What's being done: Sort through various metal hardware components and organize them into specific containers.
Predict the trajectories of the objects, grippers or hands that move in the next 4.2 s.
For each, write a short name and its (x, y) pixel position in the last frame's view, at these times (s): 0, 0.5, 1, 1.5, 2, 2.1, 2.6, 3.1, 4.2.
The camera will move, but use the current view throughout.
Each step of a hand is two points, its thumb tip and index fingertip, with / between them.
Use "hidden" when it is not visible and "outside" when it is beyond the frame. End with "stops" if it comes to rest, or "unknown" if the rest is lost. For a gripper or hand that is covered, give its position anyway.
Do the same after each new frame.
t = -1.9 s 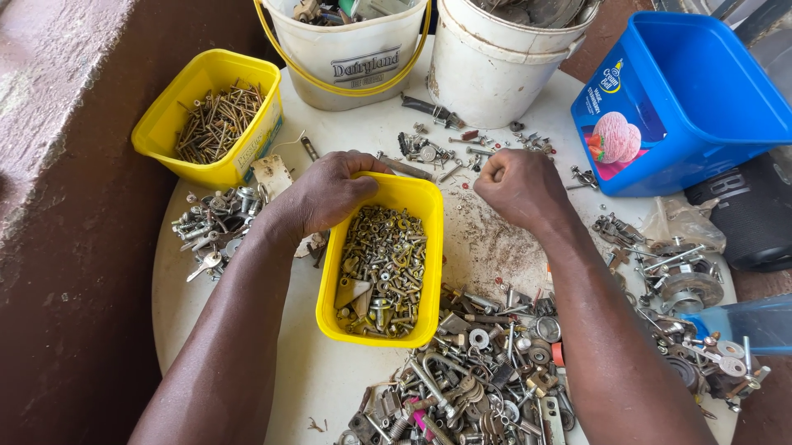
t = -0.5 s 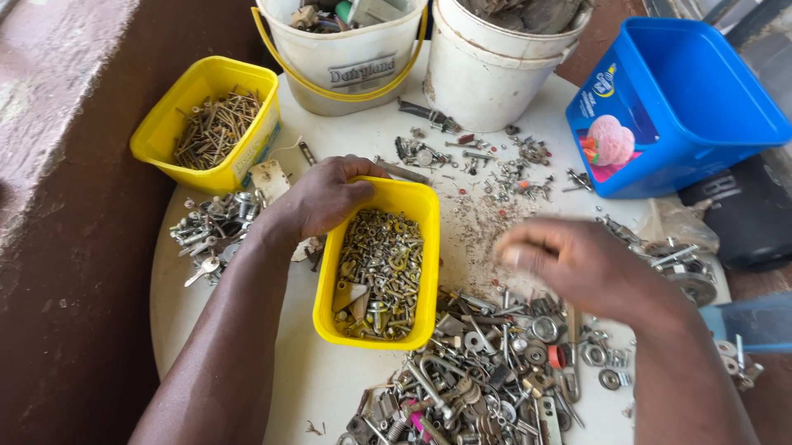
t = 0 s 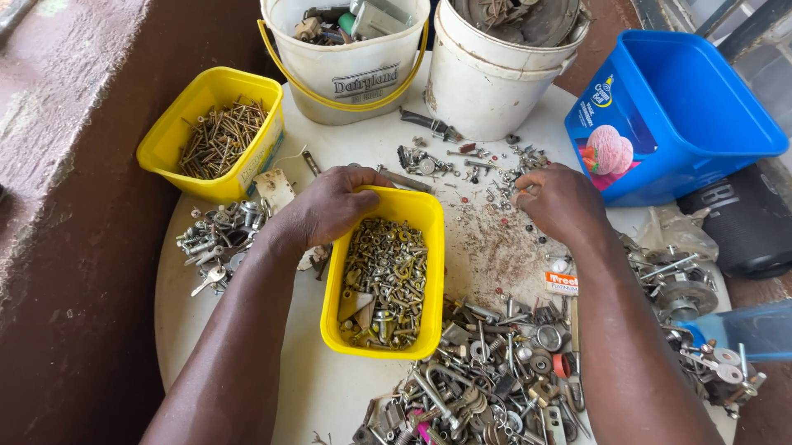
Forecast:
right hand: (523, 198)/(515, 188) (500, 272)/(476, 274) (511, 208)/(498, 202) (499, 205)/(492, 203) (523, 192)/(513, 182) (523, 186)/(512, 177) (510, 196)/(508, 191) (506, 199)/(502, 202) (510, 212)/(508, 204)

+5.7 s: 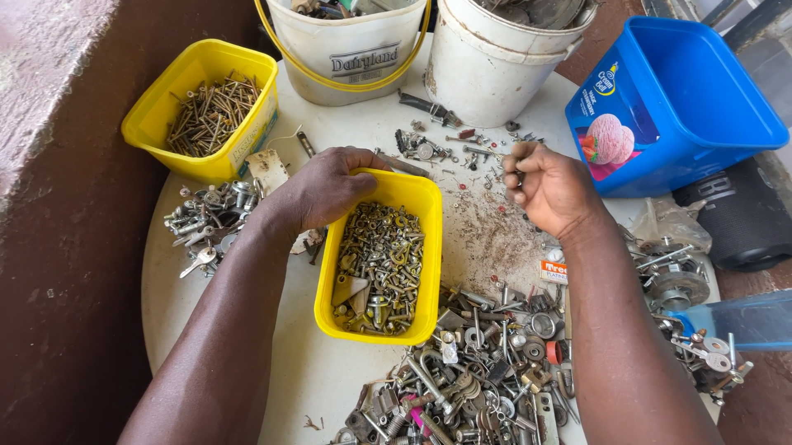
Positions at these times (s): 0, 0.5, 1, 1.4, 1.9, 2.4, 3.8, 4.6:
right hand: (519, 166)/(514, 150) (497, 186)/(486, 177) (521, 160)/(526, 150) (523, 188)/(521, 181) (504, 200)/(507, 200) (509, 196)/(504, 199) (567, 171)/(550, 162) (560, 175)/(551, 158)

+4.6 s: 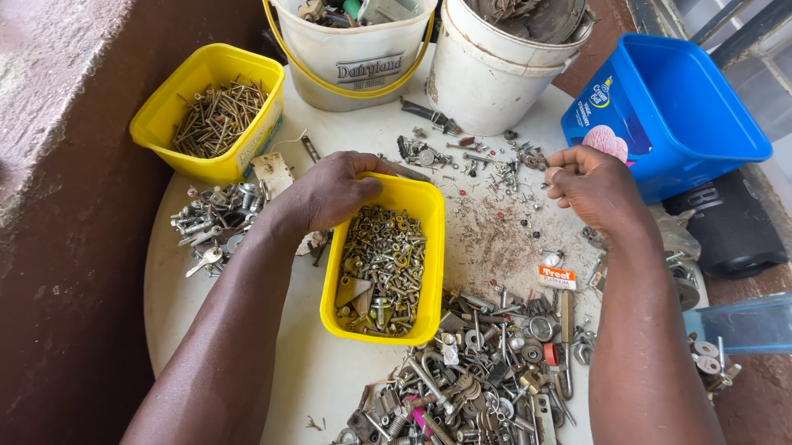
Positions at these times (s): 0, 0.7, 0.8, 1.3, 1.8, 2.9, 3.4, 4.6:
yellow plastic tub of small screws and nuts: (384, 260) (383, 259) (384, 260) (382, 258) (382, 260) (388, 255) (387, 243) (384, 258)
right hand: (556, 183)/(548, 167) (549, 206)/(535, 187) (542, 207)/(527, 191) (558, 190)/(551, 177) (501, 200)/(493, 187) (460, 219)/(441, 225) (384, 292)/(384, 307) (630, 158)/(605, 153)

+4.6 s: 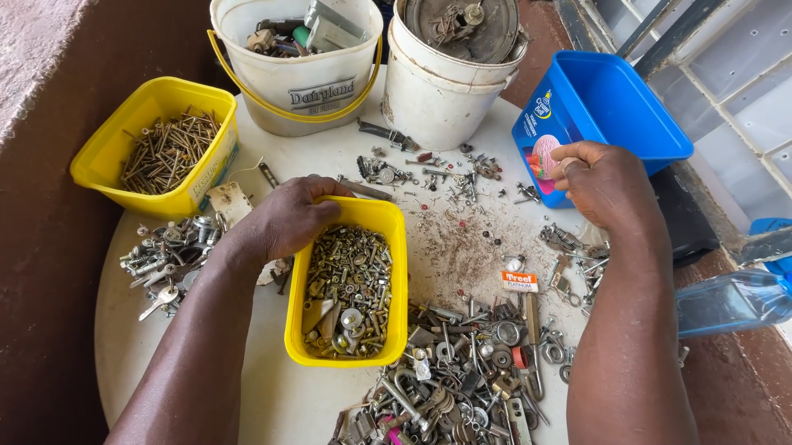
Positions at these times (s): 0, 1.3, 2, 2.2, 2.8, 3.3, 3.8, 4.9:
right hand: (569, 167)/(549, 163) (516, 203)/(506, 191) (548, 190)/(538, 185) (534, 216)/(520, 202) (472, 273)/(455, 263) (510, 211)/(503, 199) (480, 277)/(457, 284) (540, 187)/(527, 179)

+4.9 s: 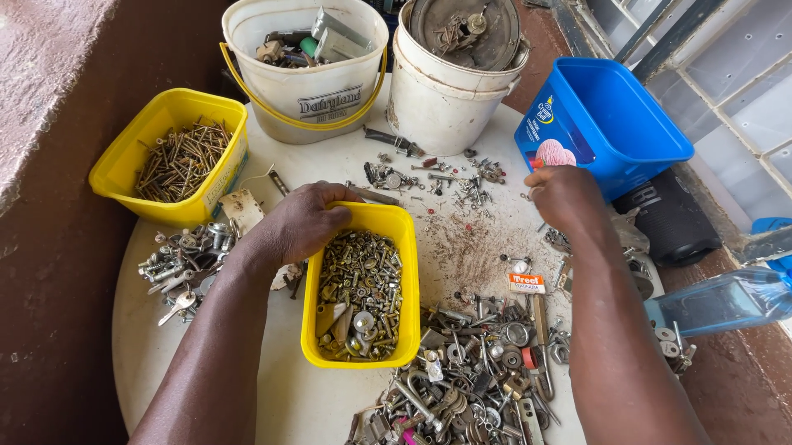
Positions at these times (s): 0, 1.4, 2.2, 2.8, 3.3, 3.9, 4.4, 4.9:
right hand: (539, 192)/(526, 185) (403, 257)/(393, 260) (561, 220)/(544, 211) (577, 234)/(562, 229) (550, 243)/(549, 227) (550, 240)/(548, 239) (395, 283)/(388, 283) (426, 276)/(420, 274)

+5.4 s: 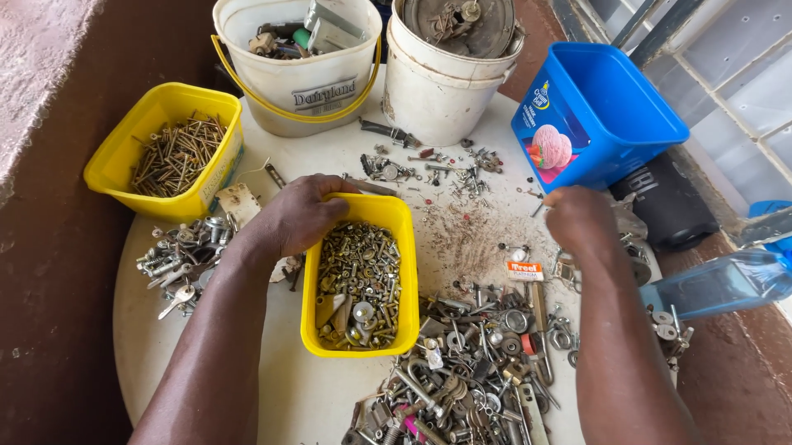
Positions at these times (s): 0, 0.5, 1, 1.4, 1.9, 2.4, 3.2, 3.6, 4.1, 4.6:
orange and white Treet blade packet: (525, 271) (525, 271) (525, 271) (525, 271) (508, 294) (516, 286) stops
thin silver screw: (538, 209) (502, 198) hidden hidden hidden hidden hidden hidden hidden hidden
right hand: (554, 211)/(543, 200) (510, 212)/(499, 195) (516, 199)/(509, 196) (529, 237)/(509, 223) (495, 257)/(474, 261) (511, 176)/(500, 166) (491, 191)/(480, 188) (489, 188)/(479, 186) (485, 190)/(480, 188) (488, 181)/(486, 177)

